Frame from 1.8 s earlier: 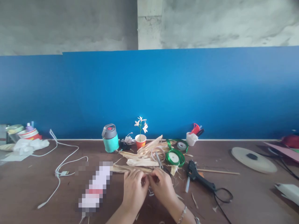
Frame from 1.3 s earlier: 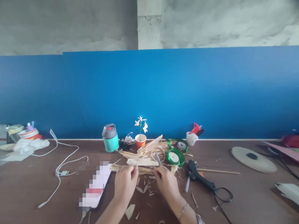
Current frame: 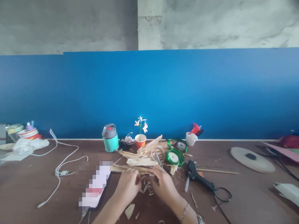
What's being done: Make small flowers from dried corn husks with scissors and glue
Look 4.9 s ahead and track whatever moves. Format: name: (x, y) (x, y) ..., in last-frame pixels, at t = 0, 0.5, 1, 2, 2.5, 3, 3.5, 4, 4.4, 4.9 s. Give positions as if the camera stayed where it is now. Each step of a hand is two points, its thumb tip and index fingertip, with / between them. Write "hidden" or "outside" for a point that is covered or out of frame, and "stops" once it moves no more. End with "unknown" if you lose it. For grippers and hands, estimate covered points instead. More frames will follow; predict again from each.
small corn husk petal: (142, 177) (146, 176) (146, 176) stops
left hand: (136, 180)/(139, 182) (141, 177)/(144, 180) (143, 177)/(144, 183) (144, 176)/(145, 177) (144, 177)/(144, 183) (139, 175)/(141, 180) (144, 175)/(146, 178) (144, 176)/(145, 183) (143, 174)/(146, 178) (144, 176)/(146, 181)
right hand: (153, 176)/(146, 173) (149, 175)/(147, 180) (150, 177)/(149, 182) (151, 174)/(149, 178) (151, 176)/(150, 181) (154, 172)/(153, 179) (150, 174)/(148, 175) (153, 175)/(151, 180) (152, 174)/(148, 171) (150, 175)/(149, 180)

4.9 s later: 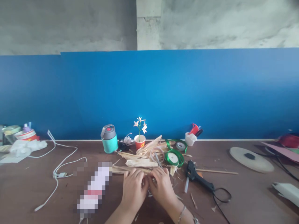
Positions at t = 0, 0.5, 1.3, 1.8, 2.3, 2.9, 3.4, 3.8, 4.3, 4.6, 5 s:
black-handled scissors: (159, 163) (159, 163) (160, 166) (150, 178) (146, 179) stops
small corn husk petal: (146, 175) (147, 173) (141, 170) (137, 167) (134, 166) (134, 165) (134, 165) (133, 165) stops
left hand: (144, 177)/(145, 182) (145, 175)/(147, 175) (142, 168)/(141, 172) (138, 166)/(137, 170) (139, 167)/(135, 172) (138, 166)/(134, 172) (138, 166)/(135, 171) (138, 166)/(135, 171) (138, 167)/(135, 172) stops
right hand: (150, 176)/(149, 181) (149, 172)/(148, 177) (166, 174)/(163, 167) (143, 183)/(146, 176) (142, 186)/(143, 182) (143, 188)/(144, 183) (142, 191)/(144, 184) (142, 191)/(144, 184) stops

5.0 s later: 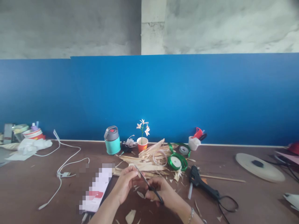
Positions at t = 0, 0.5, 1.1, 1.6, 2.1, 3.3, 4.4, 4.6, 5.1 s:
black-handled scissors: (148, 184) (160, 171) (165, 171) (163, 171) (163, 168) stops
small corn husk petal: (134, 167) (139, 172) (146, 179) (146, 178) (147, 178) (147, 181) (148, 181) (149, 183) (149, 178)
left hand: (140, 172)/(137, 176) (141, 170)/(138, 174) (147, 178)/(147, 182) (147, 175)/(146, 180) (144, 181)/(147, 181) (144, 187)/(147, 183) (145, 182)/(146, 188) (146, 181)/(145, 187) (143, 177)/(143, 183)
right hand: (144, 196)/(146, 190) (157, 174)/(160, 171) (165, 175)/(168, 174) (166, 178)/(165, 175) (153, 178)/(153, 184) (151, 183)/(144, 184) (153, 184)/(149, 186) (154, 183)/(152, 187) (159, 179)/(154, 174)

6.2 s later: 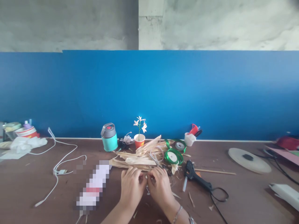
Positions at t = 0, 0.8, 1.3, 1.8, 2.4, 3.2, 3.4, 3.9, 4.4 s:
small corn husk petal: hidden hidden hidden (138, 190) (144, 175) (144, 174) (145, 174) (146, 177) (146, 174)
left hand: (142, 175)/(144, 179) (143, 175)/(144, 179) (142, 172)/(143, 176) (133, 188)/(137, 189) (140, 177)/(144, 175) (142, 174)/(143, 178) (141, 176)/(142, 179) (141, 176)/(143, 181) (142, 173)/(143, 178)
right hand: (150, 175)/(148, 180) (150, 174)/(149, 179) (149, 174)/(145, 172) (154, 173)/(147, 171) (148, 178)/(144, 180) (148, 175)/(145, 176) (149, 176)/(147, 180) (152, 177)/(150, 180) (151, 175)/(148, 173)

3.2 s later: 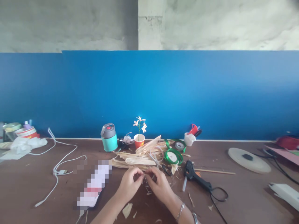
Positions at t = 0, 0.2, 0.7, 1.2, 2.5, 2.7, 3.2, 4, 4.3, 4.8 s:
small corn husk petal: (144, 174) (145, 174) (146, 177) (145, 174) (146, 174) (147, 173) (146, 175) (145, 172) (145, 171) (141, 169)
left hand: (141, 174)/(142, 178) (141, 176)/(142, 179) (141, 177)/(143, 181) (142, 173)/(143, 178) (137, 172)/(139, 176) (144, 174)/(146, 171) (143, 174)/(144, 179) (142, 171)/(143, 175) (144, 171)/(145, 176) (142, 169)/(141, 172)
right hand: (148, 175)/(145, 176) (148, 176)/(147, 180) (152, 177)/(150, 180) (150, 175)/(147, 173) (154, 171)/(152, 176) (152, 172)/(149, 176) (150, 175)/(149, 178) (151, 170)/(149, 174) (148, 170)/(147, 175) (163, 173)/(162, 165)

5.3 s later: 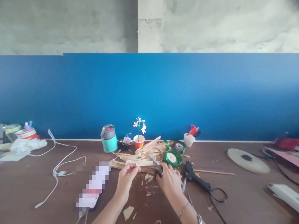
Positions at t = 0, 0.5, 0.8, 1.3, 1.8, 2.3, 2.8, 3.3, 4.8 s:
black-handled scissors: (157, 167) (154, 165) (146, 175) (142, 179) stops
small corn husk petal: (137, 166) (132, 163) (131, 163) (131, 164) (131, 164) (131, 163) (131, 163) (130, 162) (128, 162)
left hand: (139, 167)/(139, 169) (136, 164)/(136, 169) (137, 165)/(135, 171) (138, 168)/(135, 173) stops
right hand: (161, 174)/(160, 165) (156, 171)/(154, 163) (140, 180)/(143, 175) (137, 186)/(139, 182) (138, 186)/(140, 181) (137, 186)/(140, 182) (138, 185)/(141, 182) (138, 185)/(141, 183) (137, 188)/(141, 185)

